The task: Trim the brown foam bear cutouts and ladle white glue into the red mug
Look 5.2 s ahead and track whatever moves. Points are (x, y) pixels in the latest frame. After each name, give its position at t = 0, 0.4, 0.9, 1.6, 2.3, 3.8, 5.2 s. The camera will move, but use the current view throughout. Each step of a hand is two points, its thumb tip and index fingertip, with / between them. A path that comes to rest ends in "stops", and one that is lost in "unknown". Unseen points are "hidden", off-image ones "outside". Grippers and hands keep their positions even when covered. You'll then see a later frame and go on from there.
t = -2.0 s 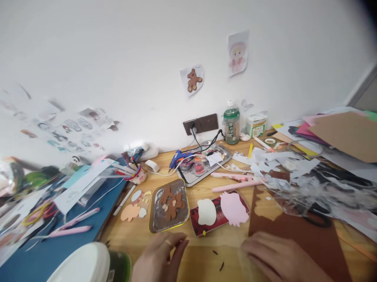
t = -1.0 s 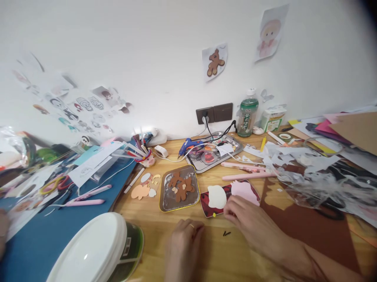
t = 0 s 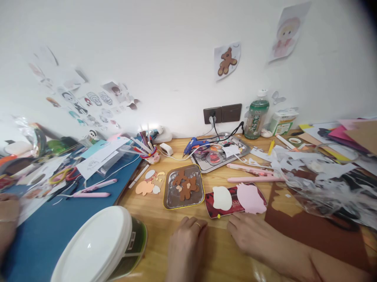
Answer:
cream foam cutout: (222, 198) (222, 198) (222, 198) (222, 197) (208, 184) hidden hidden
flat red tin lid: (236, 201) (236, 201) (234, 202) (243, 196) stops
brown foam sheet: (315, 233) (322, 222) (314, 225) (330, 219) stops
left hand: (202, 225)/(208, 227) (199, 212)/(202, 212) (207, 208)/(202, 195) (227, 208)/(219, 182) (215, 191)/(205, 173) (225, 198)/(230, 197) (206, 205)/(208, 198)
right hand: (238, 231)/(233, 235) (239, 204)/(239, 208) (240, 199)/(241, 202) (270, 207)/(264, 199) (268, 215)/(259, 202) (258, 190)/(253, 194) (268, 205)/(257, 201)

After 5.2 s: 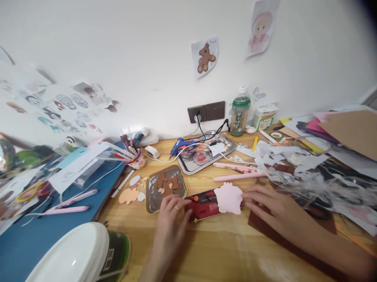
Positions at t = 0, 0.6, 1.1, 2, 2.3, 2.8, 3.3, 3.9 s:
tiny brown foam piece: hidden hidden hidden hidden hidden (221, 183) (290, 227) (324, 216)
left hand: (190, 209)/(192, 201) (184, 200)/(183, 203) (198, 203)/(199, 204) (170, 184)/(173, 183) (171, 184)/(175, 186) (222, 182)/(220, 182) (273, 231)/(297, 232) (324, 217)/(317, 210)
right hand: (249, 203)/(240, 199) (252, 212)/(241, 208) (256, 215)/(245, 210) (260, 220)/(251, 219) (261, 221)/(252, 222) (257, 200)/(250, 206) (299, 228)/(297, 244) (333, 219)/(331, 230)

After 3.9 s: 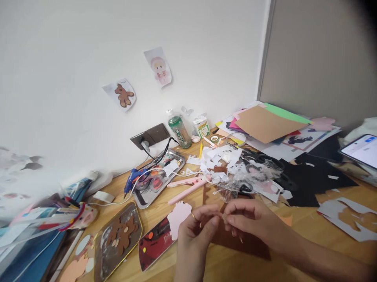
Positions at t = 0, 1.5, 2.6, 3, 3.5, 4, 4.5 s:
black-handled scissors: (243, 194) hidden hidden (205, 180) (204, 180) (207, 175) (196, 199)
tiny brown foam piece: (221, 215) (205, 198) (201, 199) (195, 196) (193, 194) (193, 190) (179, 186)
left hand: (219, 217)/(219, 210) (204, 196)/(203, 198) (203, 195)/(197, 199) (197, 196)/(192, 198) (193, 193)/(190, 194) (189, 191)/(193, 196) (178, 187)/(181, 193)

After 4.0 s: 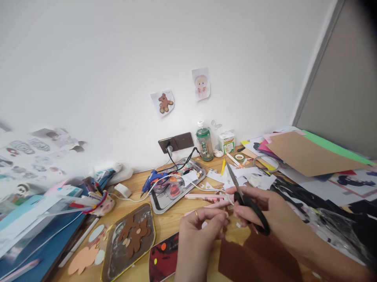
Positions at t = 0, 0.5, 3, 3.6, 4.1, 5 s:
black-handled scissors: (244, 200) (233, 225) hidden (234, 227) (233, 226) (244, 209)
tiny brown foam piece: (228, 213) (215, 205) (214, 207) (212, 206) (212, 205) (226, 215)
left hand: (226, 213)/(228, 219) (215, 205)/(216, 212) (214, 205)/(214, 211) (211, 205)/(213, 210) (210, 205)/(211, 210) (224, 212)/(225, 220)
right hand: (232, 208)/(225, 194) (226, 234)/(213, 225) unknown

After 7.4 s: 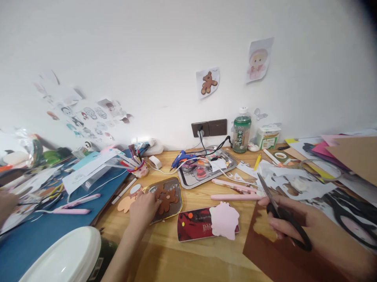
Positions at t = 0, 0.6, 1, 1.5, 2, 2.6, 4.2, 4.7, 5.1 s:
black-handled scissors: (277, 210) (283, 209) (307, 195) (299, 199) (295, 207) (308, 200) (310, 205) (304, 212) (299, 219)
tiny brown foam piece: hidden (227, 186) (280, 197) (283, 199) (269, 193) (275, 199) (285, 206) (271, 193) (270, 195)
left hand: (157, 200)/(156, 203) (226, 183)/(227, 189) (275, 195)/(281, 207) (282, 199)/(277, 198) (267, 191)/(264, 195) (276, 198)/(266, 191) (289, 206)/(282, 206) (273, 194)/(265, 195) (273, 193)/(266, 196)
right hand: (265, 215)/(260, 202) (270, 215)/(257, 193) (292, 199)/(285, 182) (286, 203)/(275, 184) (282, 212)/(269, 207) (290, 202)/(281, 183) (288, 205)/(282, 187) unknown

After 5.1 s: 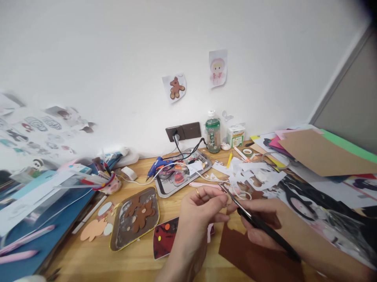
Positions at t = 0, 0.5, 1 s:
black-handled scissors: (254, 211) (251, 218) (251, 218)

